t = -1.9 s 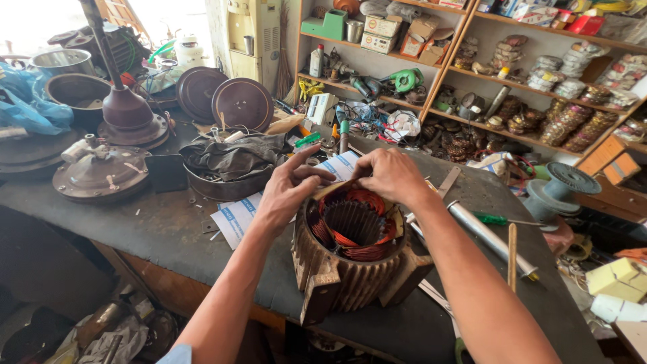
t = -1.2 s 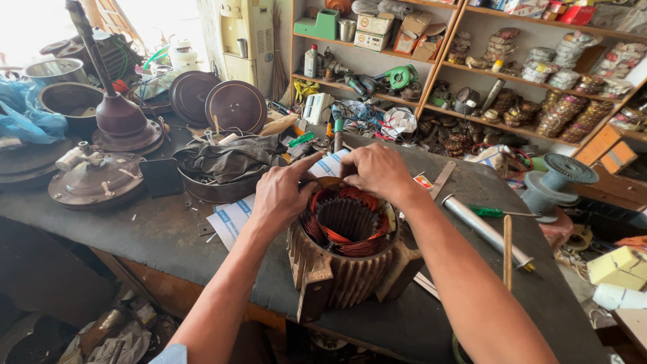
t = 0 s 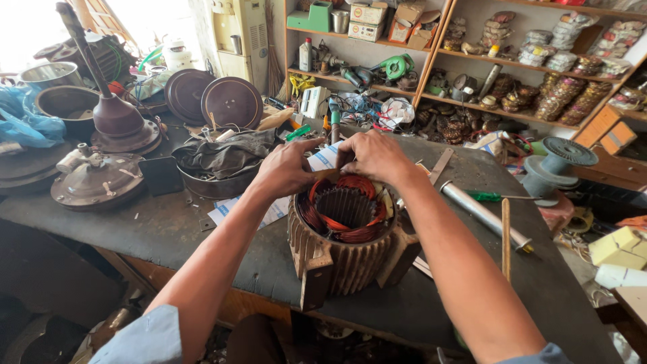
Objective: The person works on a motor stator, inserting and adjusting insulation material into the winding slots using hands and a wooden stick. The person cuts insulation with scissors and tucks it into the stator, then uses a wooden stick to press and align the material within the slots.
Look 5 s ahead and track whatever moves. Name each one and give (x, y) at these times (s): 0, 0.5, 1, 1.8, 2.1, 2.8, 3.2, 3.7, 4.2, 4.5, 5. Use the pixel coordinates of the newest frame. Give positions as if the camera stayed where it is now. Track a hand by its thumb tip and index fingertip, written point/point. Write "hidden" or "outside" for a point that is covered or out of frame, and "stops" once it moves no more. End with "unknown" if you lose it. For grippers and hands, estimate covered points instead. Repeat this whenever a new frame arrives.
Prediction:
tan insulation paper strip: (326, 175) (330, 172) (333, 174) (329, 176) (331, 175) (325, 178) (330, 179) (342, 174) (341, 173) (344, 176) (346, 171)
left hand: (328, 177)/(320, 140) (312, 172)/(318, 140) (321, 176)/(325, 141) (316, 176)/(318, 129) (317, 176)/(320, 126) (318, 178)/(323, 134) (326, 178)/(323, 136) (330, 170)/(332, 155) stops
right hand: (344, 174)/(337, 159) (351, 170)/(347, 161) (351, 170)/(347, 163) (350, 171)/(345, 165) (343, 173)/(340, 165) (341, 174)/(334, 167) (337, 179)/(332, 172) (351, 172)/(334, 164) (350, 167)/(339, 157) (355, 176)/(344, 166) (360, 178)/(348, 164)

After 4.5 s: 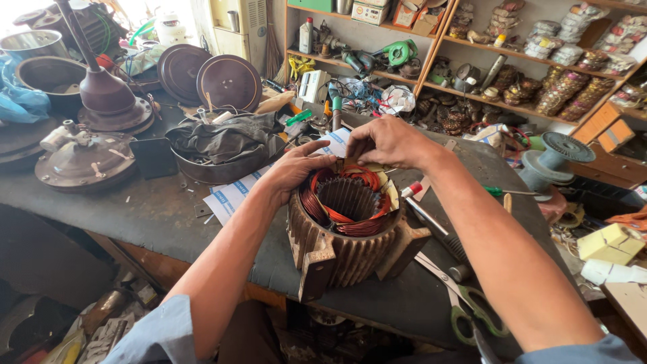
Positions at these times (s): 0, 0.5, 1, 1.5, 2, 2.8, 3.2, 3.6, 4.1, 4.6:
tan insulation paper strip: (349, 164) (351, 159) (369, 136) (413, 144) (465, 184) (500, 217) (472, 207) (460, 197) (447, 198) (472, 223)
green-handled scissors: (451, 286) (451, 286) (451, 286) (451, 286) (461, 289) (530, 303) (511, 266) (504, 244) (500, 241) (542, 225)
left hand: (331, 158)/(333, 144) (332, 157)/(333, 145) (362, 150)/(359, 108) (399, 143)/(397, 133) (455, 189)/(445, 163) (503, 223)/(486, 198) (473, 213)/(456, 195) (462, 204)/(447, 191) (456, 201)/(446, 195) (487, 233)/(477, 207)
right hand: (361, 164)/(350, 154) (365, 167)/(354, 151) (394, 147)/(395, 118) (491, 167)/(501, 148) (481, 324)/(468, 272) (530, 328)/(514, 289) (513, 278)/(494, 257) (507, 251)/(490, 248) (503, 245)/(488, 245) (523, 242)/(534, 218)

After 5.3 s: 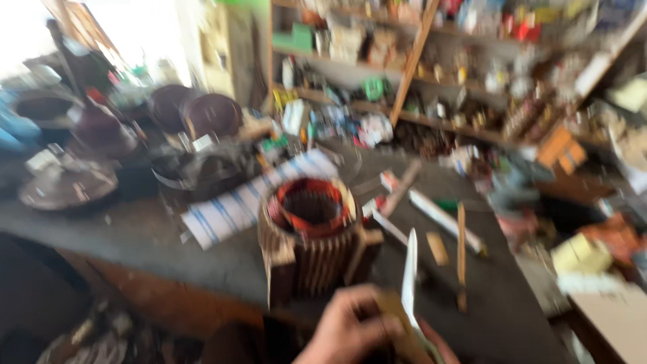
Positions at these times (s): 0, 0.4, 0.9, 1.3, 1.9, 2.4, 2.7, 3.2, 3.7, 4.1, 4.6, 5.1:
tan insulation paper strip: (394, 315) (369, 324) (368, 333) (375, 343) outside outside outside outside outside outside (368, 340) (368, 289)
green-handled scissors: (412, 318) outside outside outside outside outside outside outside outside outside (420, 305) (414, 297)
left hand: (392, 331)/(392, 321) (373, 330)/(375, 309) (374, 338)/(373, 313) (382, 350)/(380, 315) outside/(395, 330) outside/(400, 338) outside/(402, 345) outside/(393, 333) outside/(389, 336) outside/(376, 330) (365, 357)/(364, 291) (350, 296)/(342, 239)
right hand: (419, 351)/(413, 334) outside outside outside outside outside outside outside outside outside (430, 328)/(417, 279) (382, 273)/(370, 260)

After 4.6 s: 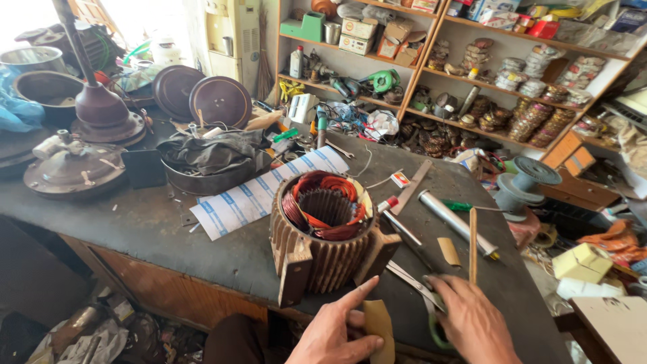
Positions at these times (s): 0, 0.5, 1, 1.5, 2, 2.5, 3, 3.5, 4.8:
tan insulation paper strip: (379, 330) (385, 281) (332, 155) (334, 160) (317, 167) (310, 171) (308, 172) (306, 172) hidden
green-handled scissors: (429, 294) (421, 285) (413, 275) stops
left hand: (376, 347)/(375, 280) (367, 288)/(356, 228) (314, 208)/(290, 161) (317, 211)/(291, 163) (316, 204)/(284, 155) (313, 200)/(279, 153) (314, 200)/(287, 148) (313, 201)/(289, 155) (315, 197)/(281, 146)
right hand: (438, 317)/(427, 268) (399, 264)/(388, 252) (343, 163)/(345, 153) (341, 174)/(342, 166) (329, 171)/(332, 163) (325, 172)/(326, 165) (320, 171)/(321, 164) (315, 174)/(314, 164) (312, 170)/(307, 164)

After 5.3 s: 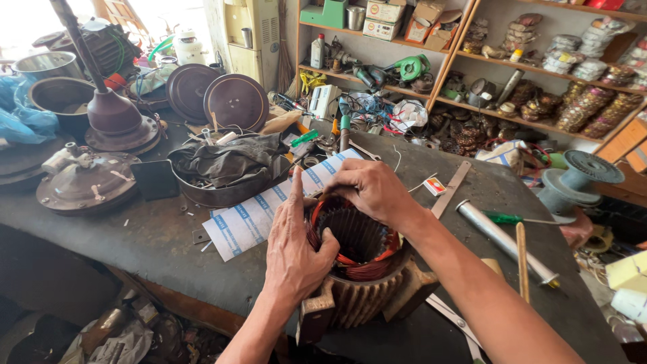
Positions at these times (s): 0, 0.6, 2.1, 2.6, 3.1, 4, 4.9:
tan insulation paper strip: hidden (332, 196) (326, 195) (324, 197) (316, 198) (307, 203) (304, 202)
ribbed motor stator with copper windings: (356, 262) (352, 265) (340, 265) (343, 269) stops
left hand: (325, 234)/(289, 170) (320, 235)/(302, 177) (315, 239)/(300, 174) (318, 241)/(303, 176) (320, 241)/(302, 178) (322, 238)/(294, 179) (322, 238)/(292, 181)
right hand: (334, 194)/(327, 187) (356, 192)/(351, 184) (359, 193)/(353, 183) (355, 199)/(349, 190) (351, 203)/(333, 188) (359, 196)/(331, 192) (294, 167)/(293, 162)

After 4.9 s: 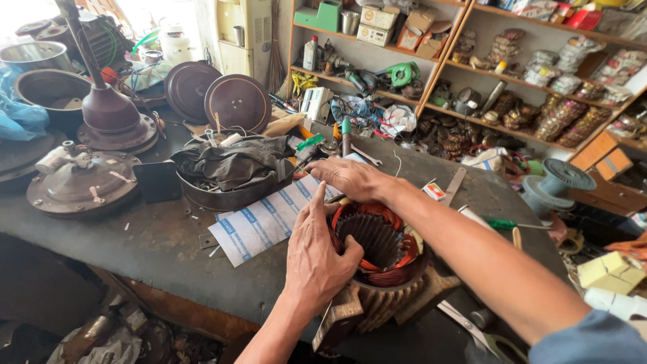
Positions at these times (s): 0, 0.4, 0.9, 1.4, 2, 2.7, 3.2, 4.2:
tan insulation paper strip: (333, 207) (333, 207) (333, 207) (333, 207) (333, 207) (329, 209) (328, 217) (347, 211)
left hand: (347, 239)/(318, 183) (347, 238)/(318, 180) (349, 240)/(314, 176) (346, 240)/(311, 175) (348, 239)/(307, 179) (329, 218)/(308, 185) (327, 219)/(308, 185) (339, 232)/(321, 191)
right hand: (314, 169)/(308, 163) (305, 165)/(295, 169) (310, 157)/(302, 155) (330, 143)/(313, 141) (319, 170)/(314, 154) (340, 222)/(335, 213) (341, 216)/(338, 206) (301, 324)/(343, 246)

